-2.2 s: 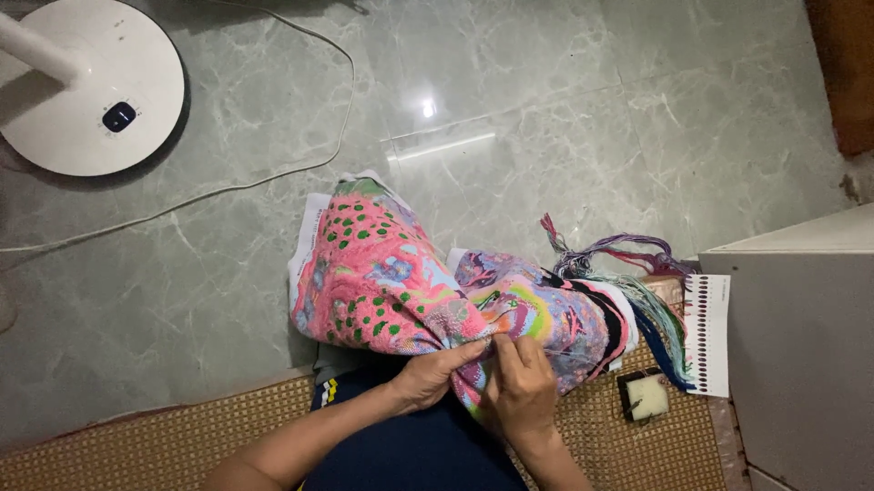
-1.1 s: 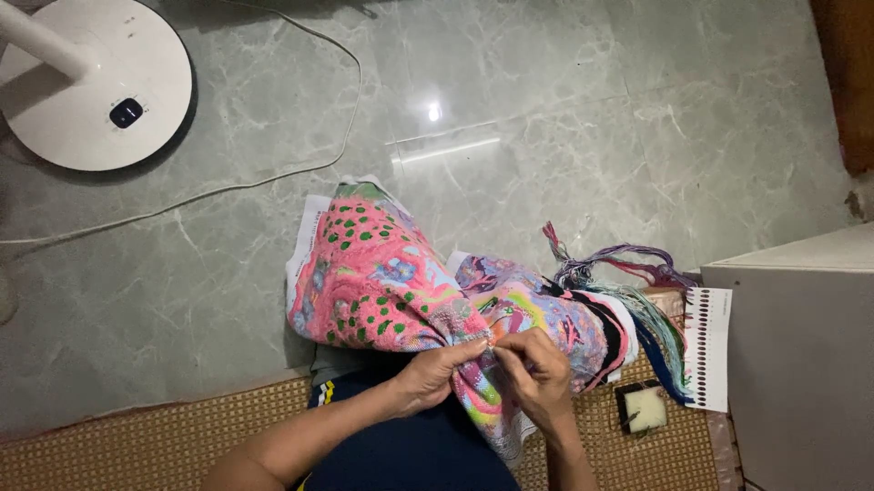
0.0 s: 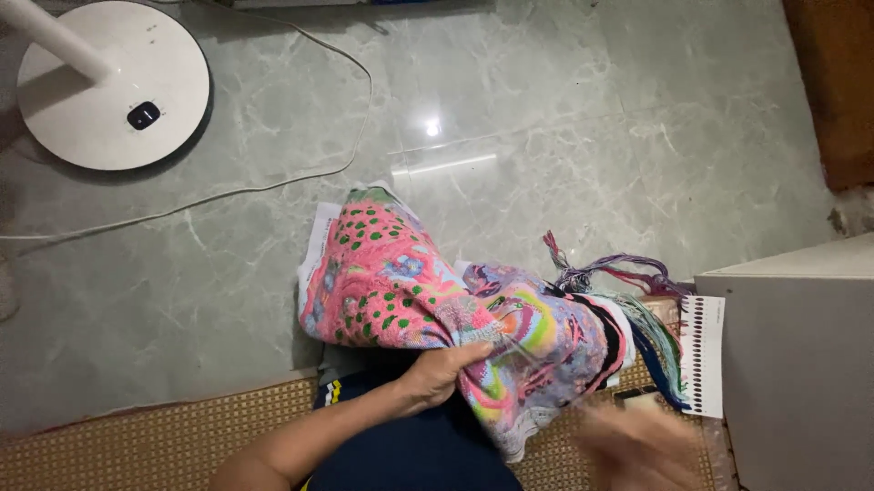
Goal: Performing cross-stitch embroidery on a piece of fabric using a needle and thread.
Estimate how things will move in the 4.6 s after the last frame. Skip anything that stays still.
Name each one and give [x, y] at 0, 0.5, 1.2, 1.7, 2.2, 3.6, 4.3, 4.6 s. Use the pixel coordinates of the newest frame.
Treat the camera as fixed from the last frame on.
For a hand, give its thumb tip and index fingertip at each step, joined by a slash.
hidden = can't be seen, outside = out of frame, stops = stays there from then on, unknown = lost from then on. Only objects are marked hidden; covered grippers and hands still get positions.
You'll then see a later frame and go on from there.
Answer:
needle with pale thread: [574, 406] [546, 377] [519, 348] [527, 343] [500, 349] [498, 338] stops
left hand: [486, 351]/[498, 344] [491, 330]/[495, 318] [480, 343]/[496, 338] stops

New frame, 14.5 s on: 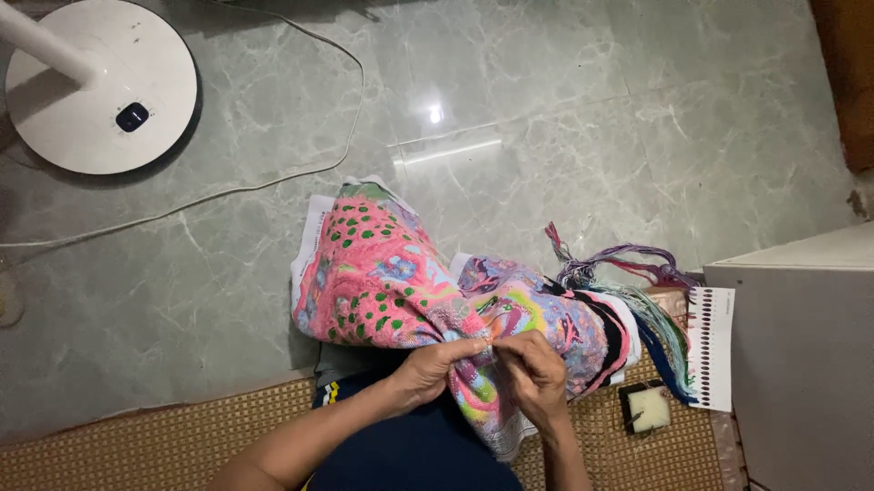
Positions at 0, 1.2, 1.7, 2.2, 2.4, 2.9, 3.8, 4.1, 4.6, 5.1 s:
needle with pale thread: [490, 341] [498, 324] [758, 361] [614, 347] [574, 343] [496, 341] [604, 327] [565, 340] [494, 346] [493, 344]
right hand: [503, 358]/[494, 343] [486, 347]/[488, 334] [747, 404]/[756, 401] [742, 413]/[749, 393] [567, 368]/[571, 346] [495, 346]/[507, 328] [613, 328]/[611, 334] [561, 348]/[557, 342] [498, 367]/[499, 345] [502, 368]/[500, 342]

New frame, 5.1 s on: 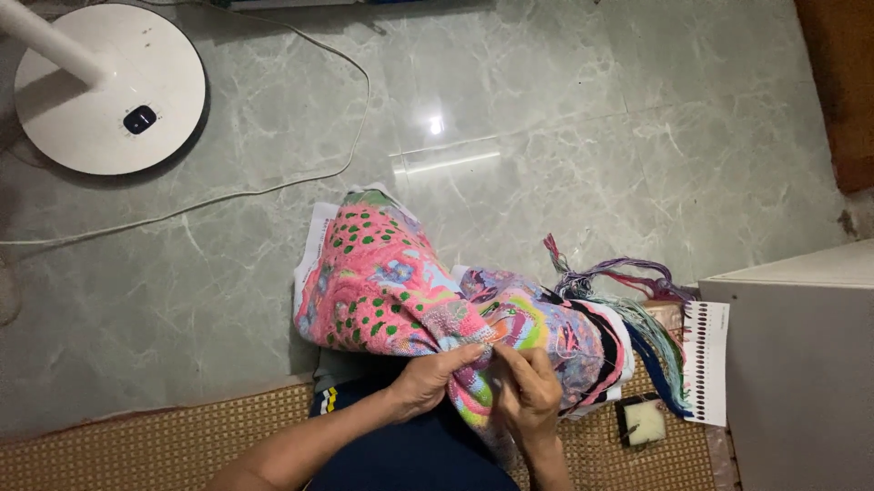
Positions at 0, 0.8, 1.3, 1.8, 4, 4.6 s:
right hand: [500, 369]/[498, 343] [499, 368]/[496, 342] [499, 357]/[493, 344] [496, 359]/[494, 353] [744, 487]/[733, 490] [499, 369]/[498, 348]

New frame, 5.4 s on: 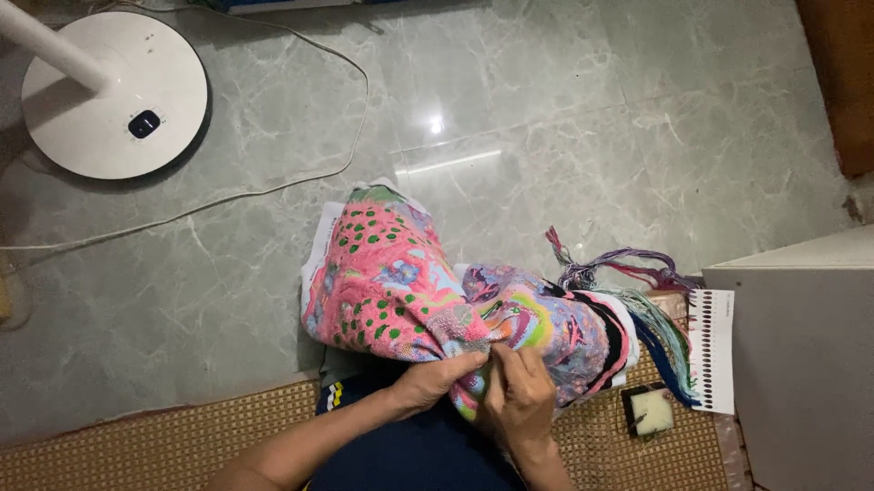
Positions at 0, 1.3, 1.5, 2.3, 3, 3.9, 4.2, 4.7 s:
needle with pale thread: [492, 345] [488, 346] [489, 345] [485, 346] [481, 352] [482, 331] [555, 309] [536, 302]
left hand: [480, 359]/[497, 358] [475, 346]/[482, 344] [476, 344]/[481, 343] [472, 344]/[476, 342] [472, 353]/[485, 371] [472, 360]/[481, 357] stops
right hand: [496, 358]/[495, 343] [492, 357]/[491, 348] [492, 357]/[491, 348] [491, 356]/[489, 355] [486, 361]/[482, 359] [472, 349]/[478, 339] [569, 271]/[566, 289] [572, 319]/[562, 299]

